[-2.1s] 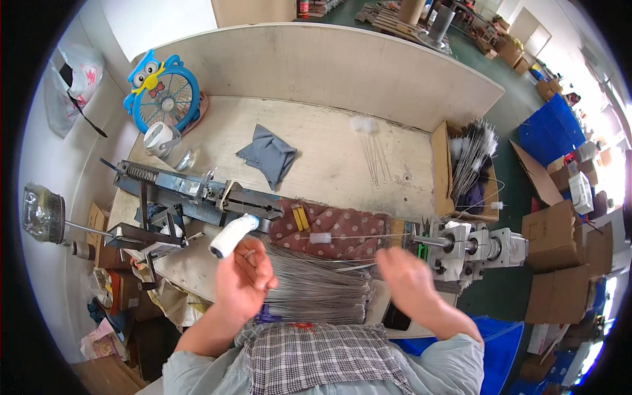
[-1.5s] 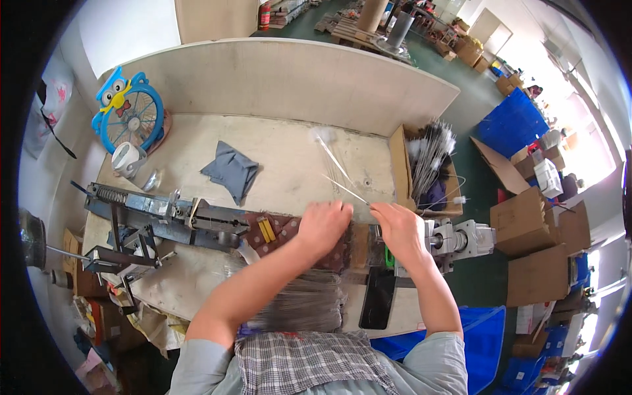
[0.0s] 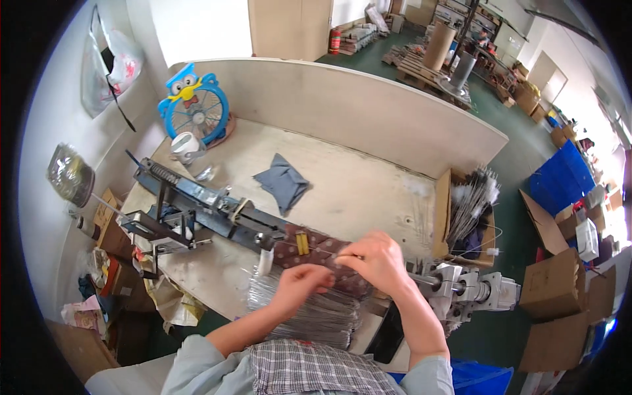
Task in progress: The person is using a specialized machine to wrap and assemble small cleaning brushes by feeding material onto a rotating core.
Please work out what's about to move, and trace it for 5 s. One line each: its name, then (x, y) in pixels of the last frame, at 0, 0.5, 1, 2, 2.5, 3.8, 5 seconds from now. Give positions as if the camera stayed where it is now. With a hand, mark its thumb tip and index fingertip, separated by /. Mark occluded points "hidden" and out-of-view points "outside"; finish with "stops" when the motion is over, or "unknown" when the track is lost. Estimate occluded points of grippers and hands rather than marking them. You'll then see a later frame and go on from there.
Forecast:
white-wrapped clamp lever: (265, 261) (222, 238) (274, 263) (286, 267) stops
small yellow grooved block: (302, 243) hidden hidden (300, 253) (312, 274) (311, 246) (301, 242)
tuft of white bristles: hidden hidden hidden hidden (206, 246) (305, 241) (298, 239)
left hand: (321, 265)/(329, 273) (223, 226)/(248, 249) (262, 241)/(285, 262) (226, 249)/(230, 249) (197, 249)/(203, 253) (294, 241)/(309, 252) (290, 243)/(298, 243)
right hand: (343, 260)/(346, 254) (290, 244)/(295, 243) (297, 243)/(301, 242) (303, 259)/(305, 243) (325, 278)/(319, 266) (316, 243)/(315, 241) (308, 253)/(304, 238)

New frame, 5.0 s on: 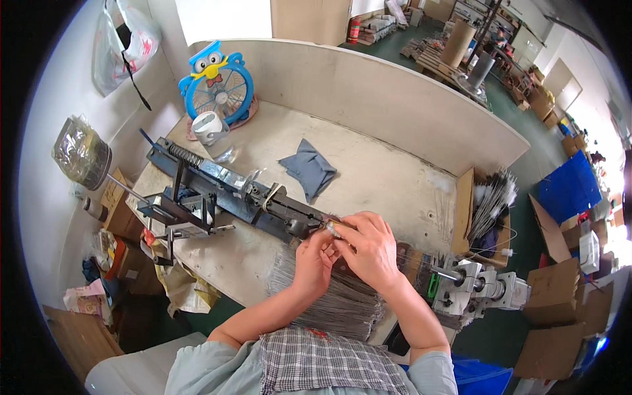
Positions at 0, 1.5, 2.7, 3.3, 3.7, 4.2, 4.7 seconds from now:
white-wrapped clamp lever: (315, 255) (315, 255) (315, 255) (319, 258) (279, 233) stops
small yellow grooved block: (336, 231) (338, 229) (338, 245) stops
wire brush core: (380, 244) (380, 244) (380, 244) (380, 244) (396, 274) (385, 251) (421, 219)
tuft of white bristles: (331, 227) (338, 228) (341, 233) (341, 233) (358, 277) (350, 254) hidden
left hand: (324, 231)/(331, 231) (316, 227)/(332, 227) (146, 241)/(154, 242) (324, 256)/(327, 256) (273, 240)/(300, 261) (408, 252)/(408, 251) (411, 240)/(414, 235)
right hand: (343, 242)/(341, 227) (351, 242)/(356, 229) (372, 297)/(375, 296) (388, 297)/(386, 291) (443, 292)/(442, 285) (431, 251)/(431, 244) (421, 254)/(423, 250)

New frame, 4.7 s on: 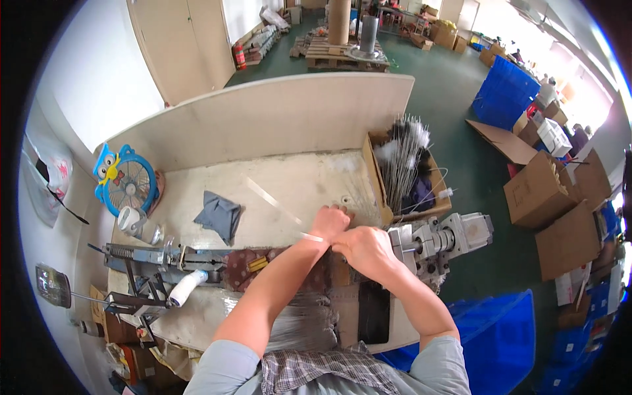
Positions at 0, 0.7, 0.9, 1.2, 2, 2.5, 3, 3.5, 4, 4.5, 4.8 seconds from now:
white-wrapped clamp lever: (187, 287) (190, 289) (208, 292) (241, 291) stops
small yellow grooved block: (258, 265) hidden hidden hidden (262, 276) (267, 277) (288, 264) (250, 244) (250, 262) (241, 263) (244, 262)
wire brush core: (296, 223) (277, 262) (274, 263) (278, 263) (272, 262) stops
tuft of white bristles: hidden hidden hidden hidden (167, 301) (170, 301) (250, 267) (217, 265) (205, 270) stops
left hand: (341, 229)/(343, 224) (210, 287)/(229, 293) (214, 277)/(244, 291) (249, 281)/(251, 289) (175, 303)/(183, 304) (191, 302)/(194, 303) (274, 265)/(283, 263) (244, 265)/(250, 267) (236, 264)/(255, 266) (239, 266)/(243, 265) (243, 265)/(244, 259)
right hand: (339, 244)/(340, 239) (237, 265)/(238, 261) (238, 264)/(239, 261) (242, 263)/(240, 257) (267, 278)/(269, 273) (277, 276)/(266, 269) (294, 254)/(291, 251) (264, 244)/(255, 236) (255, 253)/(252, 250) (250, 266)/(244, 255) (261, 267)/(254, 257)

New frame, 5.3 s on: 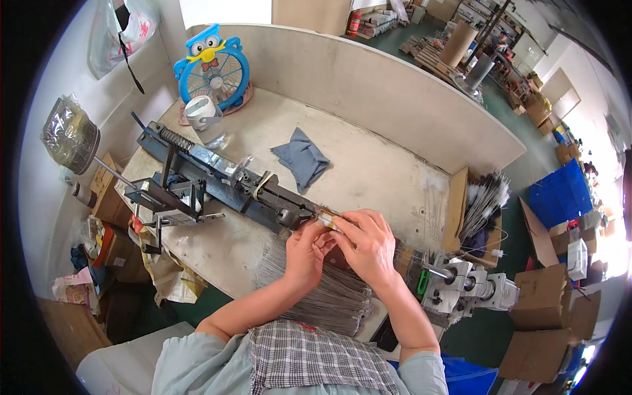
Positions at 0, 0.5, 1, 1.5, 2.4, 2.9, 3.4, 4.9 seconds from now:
white-wrapped clamp lever: (303, 244) (303, 244) (303, 244) (303, 244) (303, 244) (318, 247) (301, 244) (301, 244)
wire brush core: hidden hidden hidden hidden hidden hidden (456, 199) (357, 237)
tuft of white bristles: (326, 218) (328, 223) (329, 223) (357, 226) (357, 226) (357, 226) (357, 226) hidden
left hand: (321, 226)/(323, 220) (323, 225)/(324, 220) (324, 224)/(323, 227) (298, 218)/(321, 221) (156, 232)/(165, 233) (327, 243)/(341, 255) (356, 277)/(357, 282) (308, 262)/(311, 256)
right hand: (338, 234)/(339, 220) (339, 235)/(340, 221) (347, 237)/(351, 222) (355, 250)/(359, 238) (376, 293)/(375, 287) (378, 288)/(372, 282) (452, 267)/(452, 256) (332, 230)/(334, 229)

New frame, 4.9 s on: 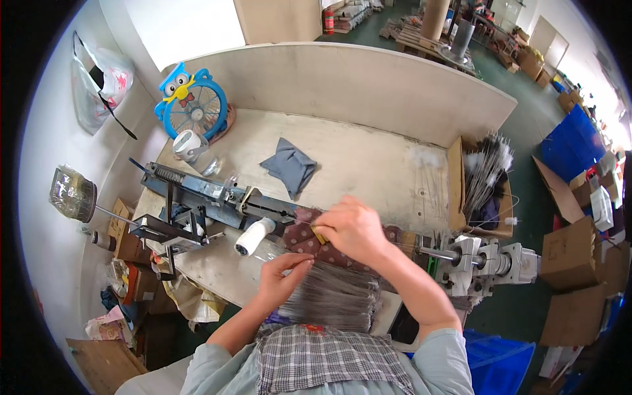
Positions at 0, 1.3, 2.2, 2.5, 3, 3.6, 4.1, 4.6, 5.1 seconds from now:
small yellow grooved block: (320, 235) (320, 235) (320, 235) (320, 235) (320, 235) (320, 235) (320, 235) (320, 235) (327, 247)
left hand: (307, 265)/(310, 259) (254, 231)/(259, 232) outside/(299, 380) outside/(356, 363) outside/(365, 358) (363, 381)/(339, 361) (269, 318)/(261, 322) (235, 257)/(242, 262) (213, 243)/(221, 246)
right hand: (320, 230)/(323, 229) (427, 189)/(408, 218) (387, 235)/(373, 255) (384, 242)/(370, 261) (385, 248)/(373, 265) (382, 250)/(370, 266) (380, 251)/(369, 267) (338, 249)/(335, 249) (335, 253)/(340, 244)

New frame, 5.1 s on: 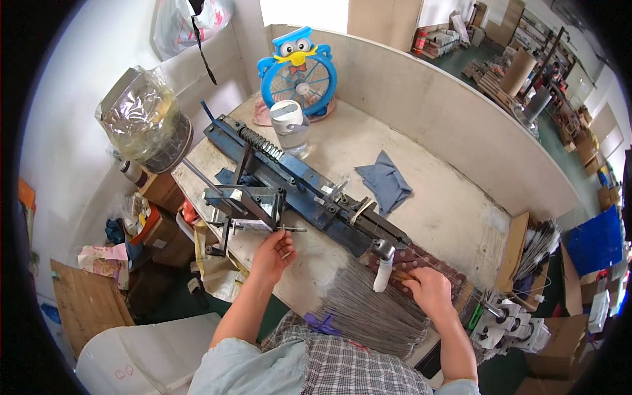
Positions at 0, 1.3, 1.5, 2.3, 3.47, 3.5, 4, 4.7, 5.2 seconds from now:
small yellow grooved block: (405, 276) (420, 251) (419, 260) (416, 256) (415, 256) (415, 256) (417, 256) (422, 270) (422, 270)
tuft of white bristles: (287, 230) (408, 252) (410, 251) (408, 251) (414, 256) (414, 257) (415, 254) (409, 249) (409, 249)
left hand: (279, 230)/(286, 236) (406, 256)/(410, 262) (407, 256)/(414, 267) (404, 255)/(407, 251) (404, 257)/(406, 255) (405, 258)/(406, 256) (403, 253)/(410, 252) (381, 269)/(385, 260) (302, 218)/(306, 218)
right hand: (407, 282)/(412, 275) (425, 256)/(425, 253) (426, 260)/(423, 258) (423, 269)/(426, 258) (418, 267)/(425, 255) (419, 269)/(425, 257) (423, 268)/(430, 258) (436, 298)/(438, 293) (409, 315)/(412, 314)

